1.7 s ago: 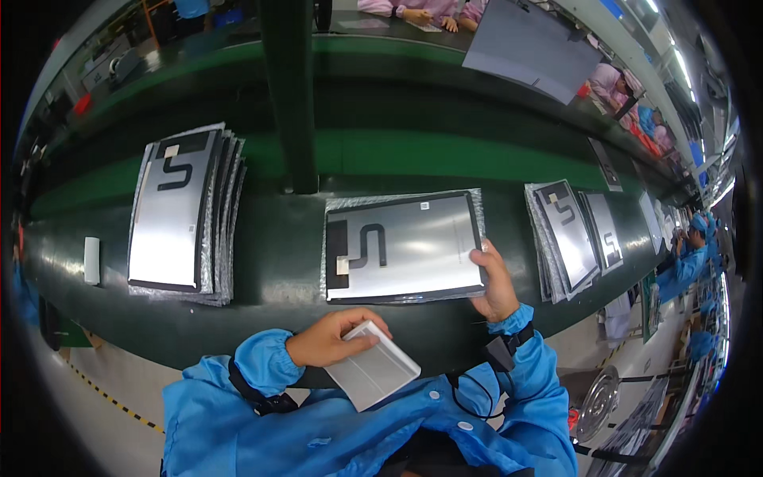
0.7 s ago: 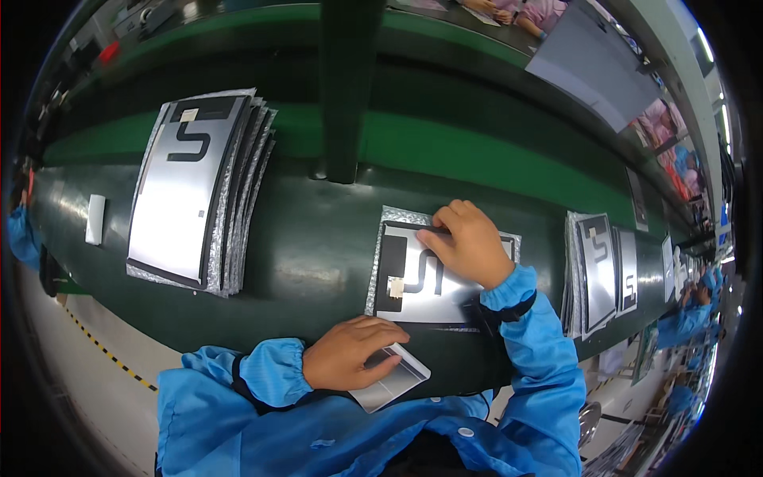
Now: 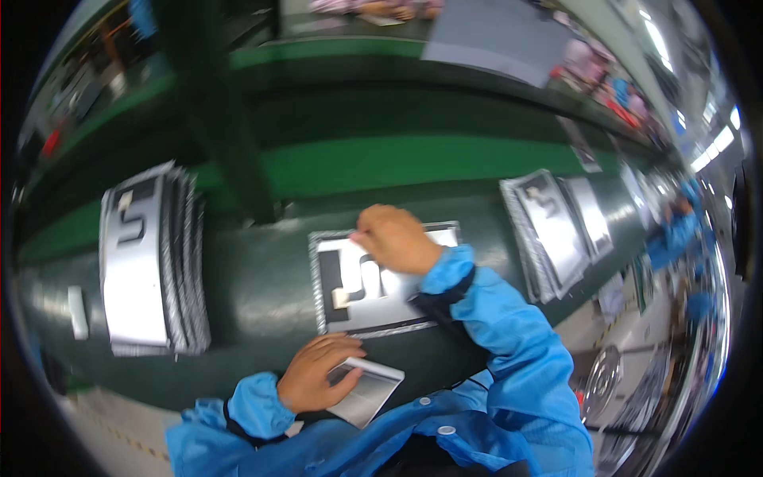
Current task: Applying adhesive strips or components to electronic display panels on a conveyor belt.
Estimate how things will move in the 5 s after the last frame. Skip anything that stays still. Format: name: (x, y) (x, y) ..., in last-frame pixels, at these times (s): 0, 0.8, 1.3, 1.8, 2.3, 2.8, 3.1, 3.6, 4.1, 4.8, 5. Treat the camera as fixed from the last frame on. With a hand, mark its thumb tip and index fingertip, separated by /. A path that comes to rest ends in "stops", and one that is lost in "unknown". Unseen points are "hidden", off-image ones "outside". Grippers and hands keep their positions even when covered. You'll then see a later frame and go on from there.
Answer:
backing sheet of gray adhesive strips: (365, 391) (357, 365) (363, 370) (359, 372) (363, 369) (356, 376) (353, 376) (313, 397) (297, 385) stops
thin silver adhesive strip: hidden hidden hidden hidden hidden hidden (345, 332) (360, 320) (348, 325) stops
left hand: (357, 373)/(361, 356) (339, 350)/(335, 334) (341, 349)/(338, 334) (338, 346)/(334, 343) (344, 349)/(344, 337) (346, 345)/(349, 337) (347, 345)/(350, 337) (319, 359)/(324, 362) (360, 379)/(359, 366) stops
right hand: (352, 239)/(366, 233) (421, 327)/(422, 291) (380, 348)/(384, 331) (385, 351)/(389, 338) (387, 347)/(391, 342) (353, 343)/(353, 326) (356, 346)/(356, 337) (385, 322)/(386, 319) (362, 326)/(371, 331) stops

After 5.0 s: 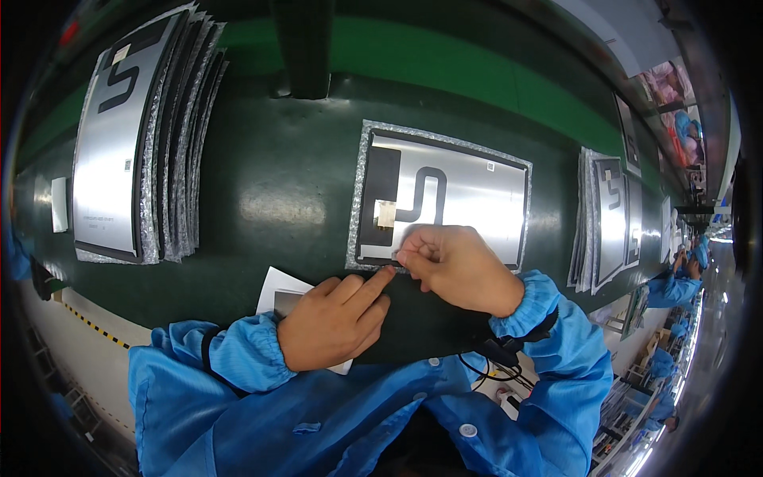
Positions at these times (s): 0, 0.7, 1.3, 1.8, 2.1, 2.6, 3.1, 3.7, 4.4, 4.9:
backing sheet of gray adhesive strips: (294, 312) (295, 311) (294, 308) (292, 307) (291, 307) (292, 306) (293, 306) (293, 308) (299, 318) (326, 306)
thin silver adhesive strip: (381, 252) (383, 252) (404, 255) (399, 256) (396, 256) (397, 255) (405, 256) (399, 253) (395, 247) (415, 264)
right hand: (401, 257)/(405, 263) (400, 259)/(411, 262) (454, 267)/(458, 259) (455, 264)/(461, 252) (453, 263)/(461, 251) (453, 263)/(463, 252) (447, 267)/(474, 245) (360, 338)/(390, 263) (441, 213)/(473, 138) (477, 190)/(507, 169)

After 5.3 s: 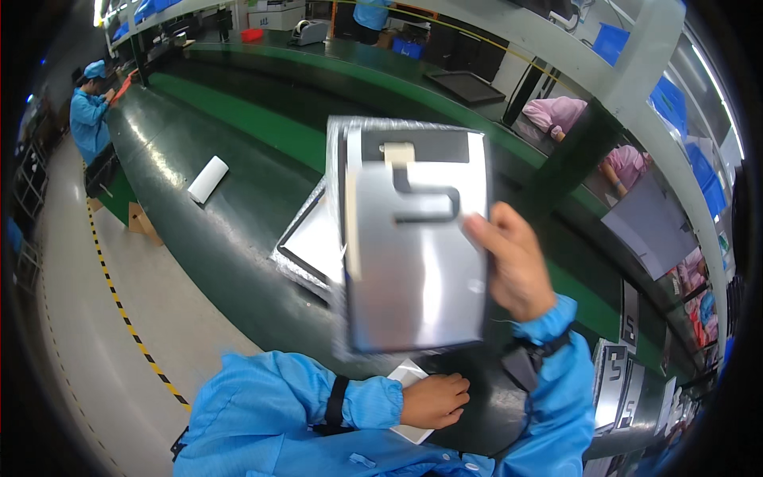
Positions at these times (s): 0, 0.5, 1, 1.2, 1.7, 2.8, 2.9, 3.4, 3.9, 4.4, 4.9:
silver display panel on bubble wrap: (414, 238) (364, 209) stops
silver display panel on bubble wrap: (629, 312) (629, 312) (629, 312) (632, 315) (611, 315) (558, 331) (552, 336) (493, 420) (511, 372) (503, 373) (498, 369)
backing sheet of gray adhesive strips: (409, 401) (397, 396) (409, 402) (412, 398) (410, 374) (487, 398) (483, 397) (392, 389) (385, 380) (376, 400) (374, 403)
left hand: (460, 412)/(457, 404) (447, 410)/(451, 400) (444, 405)/(449, 398) (443, 403)/(449, 399) (431, 398)/(436, 395) (530, 354)/(523, 365) (529, 352)/(520, 368) (451, 401)/(450, 396) (451, 361)/(449, 367) (437, 373)/(447, 384) (428, 376)/(438, 388)
right hand: (473, 219)/(494, 233) (433, 278)/(447, 279) (614, 324)/(611, 324) (624, 333)/(627, 336) (621, 330)/(622, 341) (566, 365)/(563, 359) (553, 374)/(550, 368) (556, 398)/(552, 386) (557, 363)/(546, 358) (558, 364)/(548, 362) (553, 360)/(550, 353)

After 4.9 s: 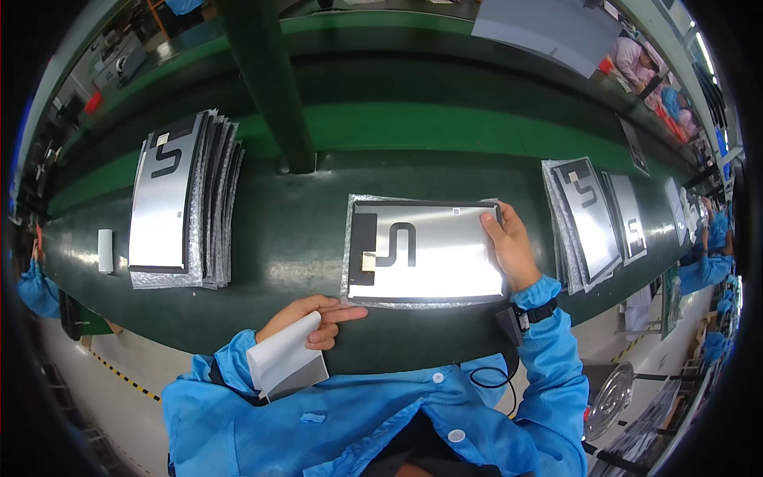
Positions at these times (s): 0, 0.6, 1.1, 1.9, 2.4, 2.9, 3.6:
backing sheet of gray adhesive strips: (287, 357) (284, 365) (348, 334) (390, 346) (386, 339) stops
left hand: (326, 304)/(351, 308) (327, 310)/(352, 315) (315, 233)/(343, 236) (372, 327)/(373, 313) (371, 317)/(369, 314) (366, 314)/(365, 312) (373, 314)/(374, 306)
right hand: (485, 213)/(481, 206) (425, 314)/(427, 282) (376, 393)/(390, 315) (408, 335)/(418, 326) (413, 330)/(419, 323) (415, 326)/(421, 323) (419, 323)/(423, 323)

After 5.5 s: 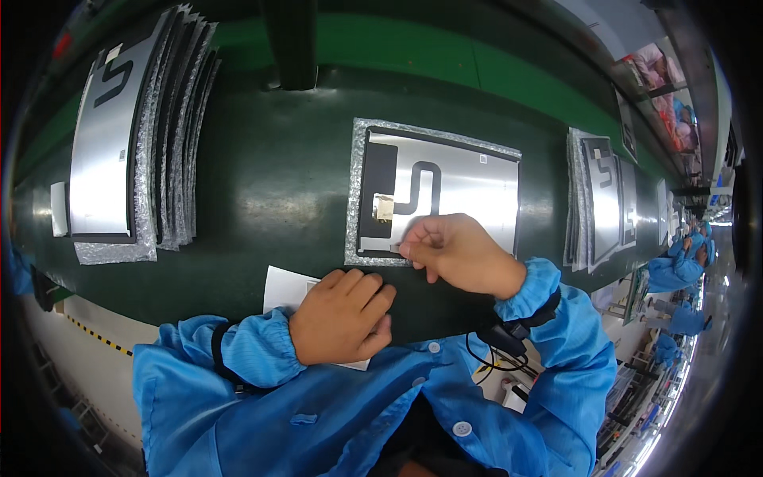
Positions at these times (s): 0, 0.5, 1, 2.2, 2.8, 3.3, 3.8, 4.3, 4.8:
thin silver adhesive strip: (381, 244) (381, 246) (381, 246) (408, 248) stops
right hand: (402, 250)/(407, 258) (403, 252)/(407, 260) (403, 251)/(408, 259) (450, 256)/(455, 249) (449, 255)/(456, 248) (450, 253)/(456, 247) (443, 256)/(462, 238) (460, 248)/(465, 240) (457, 253)/(467, 242)

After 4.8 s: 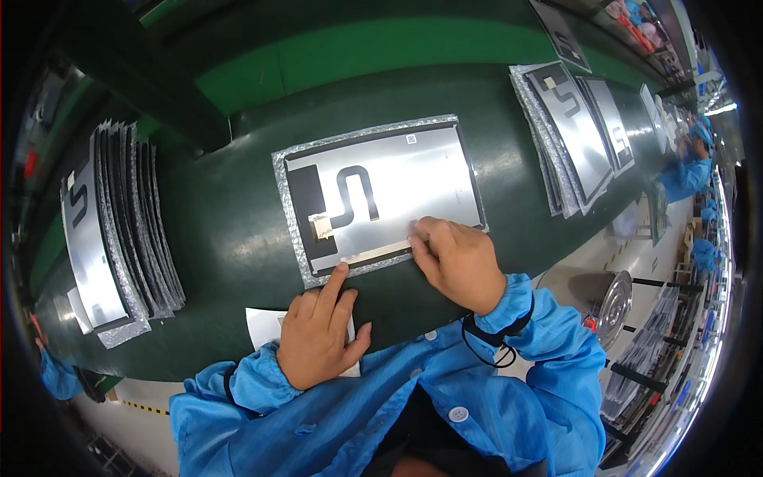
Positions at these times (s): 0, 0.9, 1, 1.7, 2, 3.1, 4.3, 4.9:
silver display panel on bubble wrap: (378, 197) (378, 197) (378, 197) (389, 190) (305, 219) (59, 294) (44, 216) (44, 216)
backing sheet of gray adhesive strips: (274, 333) (283, 336) (289, 342) (311, 326) (317, 325) (310, 298) (294, 305) (291, 282)
thin silver adhesive strip: (362, 255) (376, 254) (376, 254) (379, 250) (297, 257) (57, 262) hidden hidden
left hand: (359, 328)/(353, 293) (360, 325)/(352, 294) (361, 321)/(352, 291) (379, 310)/(364, 287) (382, 311)/(370, 293) (357, 265)/(349, 249) (255, 231)/(253, 249) (213, 248)/(238, 227)
right hand: (420, 242)/(424, 228) (416, 252)/(412, 195) (389, 207)/(386, 145) (389, 156)/(402, 131) (376, 201)/(389, 159) (157, 302)/(120, 257) (318, 278)/(323, 266) (312, 259)/(309, 242)

